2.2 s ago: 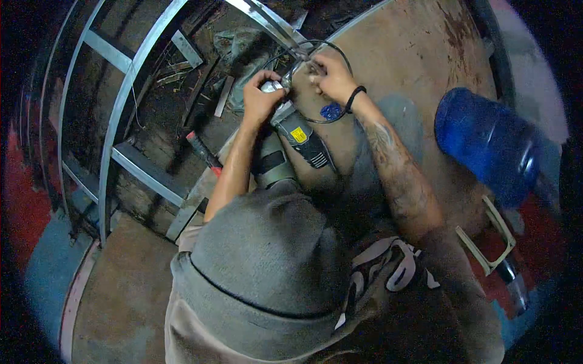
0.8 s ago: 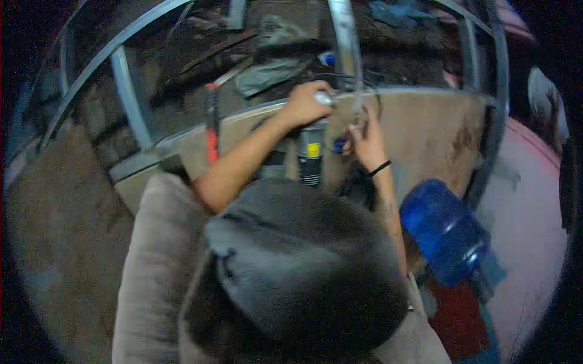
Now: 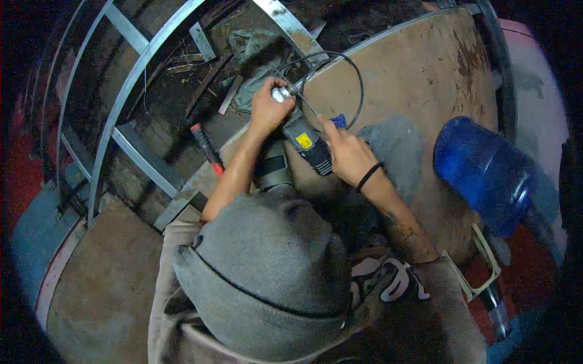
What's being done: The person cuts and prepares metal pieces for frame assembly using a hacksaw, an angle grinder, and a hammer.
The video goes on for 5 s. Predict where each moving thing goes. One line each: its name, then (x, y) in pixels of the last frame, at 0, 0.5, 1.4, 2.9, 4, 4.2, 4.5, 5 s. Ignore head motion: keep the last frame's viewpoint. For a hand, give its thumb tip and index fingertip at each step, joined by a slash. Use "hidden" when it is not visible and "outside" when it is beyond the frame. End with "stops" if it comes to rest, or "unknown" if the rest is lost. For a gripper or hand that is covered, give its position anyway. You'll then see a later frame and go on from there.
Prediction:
gray corded angle grinder: (303, 137) (303, 138) (303, 139) (295, 136) (318, 124) (317, 124) (314, 121) (299, 126)
long flat metal file: (308, 106) (315, 114) (308, 109) (422, 78) stops
left hand: (292, 99)/(283, 86) (294, 98)/(284, 85) (294, 100)/(286, 90) (286, 124)/(288, 104) (313, 91)/(303, 74) (313, 93)/(304, 75) (313, 90)/(294, 84) (277, 91)/(267, 97)
right hand: (334, 143)/(325, 118) (341, 159)/(333, 130) (333, 150)/(320, 116) (303, 128)/(304, 97) (307, 115)/(326, 84) (307, 114)/(325, 84) (306, 118)/(324, 87) (288, 123)/(307, 84)

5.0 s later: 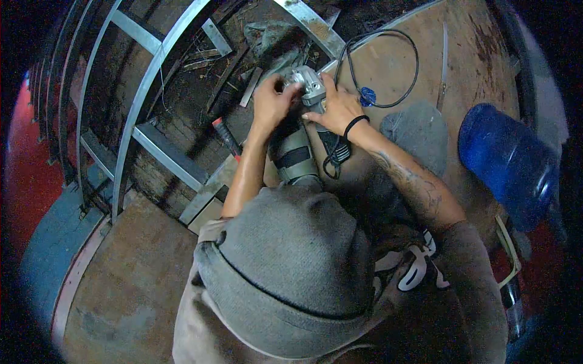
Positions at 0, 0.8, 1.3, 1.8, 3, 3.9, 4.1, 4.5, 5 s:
gray corded angle grinder: (321, 116) (322, 114) (329, 130) (334, 129) (352, 115) (305, 107) (307, 110) stops
red-handled claw hammer: (233, 148) (233, 148) (233, 148) (233, 148) (243, 160) (352, 65) (309, 98) stops
left hand: (296, 83)/(286, 89) (291, 90)/(284, 80) (311, 82)/(303, 90) (309, 103)/(306, 90) (362, 107)/(345, 80) (284, 79)/(284, 55) (297, 85)/(288, 59) (296, 82)/(291, 65) (298, 81)/(293, 64)
right hand: (309, 115)/(326, 74) (309, 115)/(327, 78) (320, 126)/(346, 98) (319, 102)/(316, 84) (239, 162)/(244, 156) (359, 93)/(351, 80) (320, 122)/(313, 106) (315, 121)/(318, 107) (315, 118)/(315, 102)

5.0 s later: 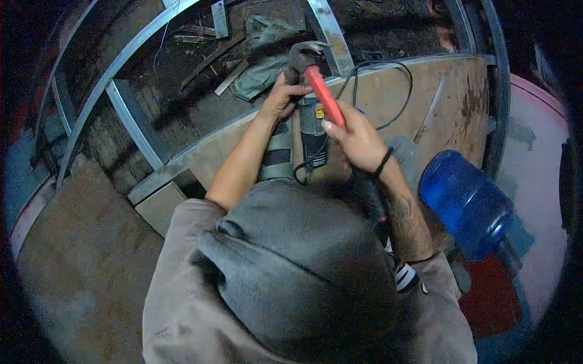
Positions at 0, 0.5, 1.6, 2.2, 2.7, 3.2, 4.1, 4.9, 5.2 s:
gray corded angle grinder: (312, 116) (315, 119) (317, 116) (321, 119) (324, 118) (325, 119) (324, 119) (330, 115) (338, 120)
red-handled claw hammer: (328, 102) (327, 103) (339, 92) (338, 100) (346, 101) (382, 92) (339, 97) (454, 127) (437, 141)
left hand: (312, 85)/(311, 68) (314, 92)/(315, 70) (302, 89)/(294, 76) (308, 92)/(301, 77) (312, 93)/(304, 77) (313, 93)/(304, 77) (313, 92)/(292, 67) (314, 93)/(307, 81) (322, 97)/(315, 86)
right hand: (326, 125)/(328, 111) (324, 128)/(326, 112) (336, 114)/(343, 89) (334, 127)/(342, 102) (342, 130)/(346, 107) (370, 117)/(374, 90) (336, 126)/(346, 99) (444, 132)/(452, 130) (429, 140)/(437, 142)

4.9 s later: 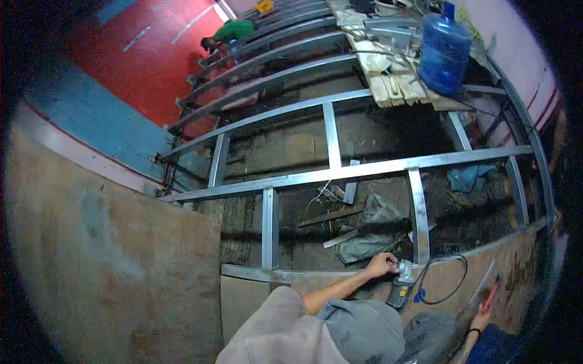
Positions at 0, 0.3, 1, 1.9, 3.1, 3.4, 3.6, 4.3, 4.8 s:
gray corded angle grinder: (401, 288) (404, 290) (404, 292) (408, 294) hidden hidden hidden (404, 300) (414, 295)
red-handled claw hammer: (489, 299) (479, 319) hidden (473, 317) stops
left hand: (396, 270)/(395, 262) (400, 273)/(399, 265) (418, 276)/(418, 272) (422, 274)/(418, 270) (413, 279)/(411, 278) (426, 263)/(429, 264) (431, 251)/(432, 249) (426, 271)/(426, 267) (411, 273)/(418, 266)
right hand: (481, 305)/(489, 303) (472, 318)/(479, 319) (471, 300)/(478, 303) (472, 302)/(476, 301) (466, 294)/(468, 296) (449, 298)/(456, 301) (475, 295)/(482, 300) (466, 295)/(473, 297) (467, 295)/(474, 296)

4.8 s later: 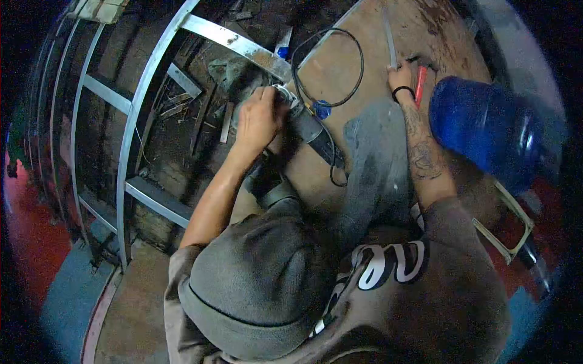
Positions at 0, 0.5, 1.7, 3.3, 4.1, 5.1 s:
long flat metal file: (389, 41) (394, 25) (291, 67) (281, 65) (282, 64) (290, 65)
left hand: (275, 109)/(272, 96) (281, 106)/(274, 90) (279, 105)/(280, 98) (280, 120)/(283, 106) (290, 105)/(277, 94) (285, 107)/(273, 93)
right hand: (386, 65)/(397, 60) (393, 50)/(403, 46) (296, 115)/(295, 90) (292, 112)/(292, 94) (293, 115)/(299, 91) (292, 117)/(302, 93)

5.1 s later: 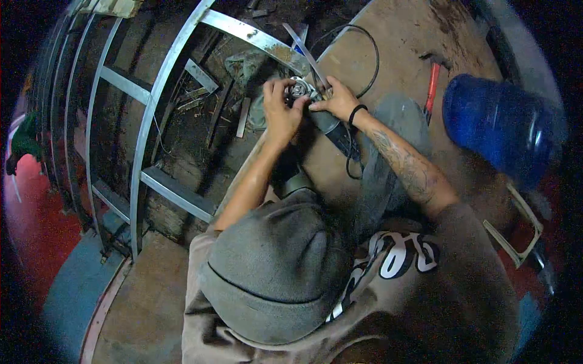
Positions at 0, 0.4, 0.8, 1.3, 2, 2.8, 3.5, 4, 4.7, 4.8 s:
gray corded angle grinder: (324, 118) (322, 123) (306, 129) (306, 124) (308, 108) (274, 101) (267, 102) (273, 88) (270, 95) (254, 96)
long flat metal file: (309, 59) (310, 57) (298, 61) (309, 57) (310, 58) (379, 57) (298, 78) (297, 85) (293, 91) (308, 91)
left hand: (304, 98)/(293, 83) (307, 95)/(278, 89) (289, 109)/(269, 96) (301, 120)/(267, 115) (315, 108)/(264, 92) (298, 119)/(322, 102) (291, 123)/(302, 110) (302, 106)/(293, 89) (283, 95)/(260, 94) (265, 96)/(243, 101)
right hand: (311, 108)/(321, 86) (310, 108)/(322, 97) (309, 113)/(312, 103) (321, 94)/(321, 87) (320, 94)/(316, 89) (373, 90)/(371, 76) (308, 115)/(314, 98) (313, 123)/(313, 103) (304, 121)/(307, 100) (312, 120)/(316, 100)

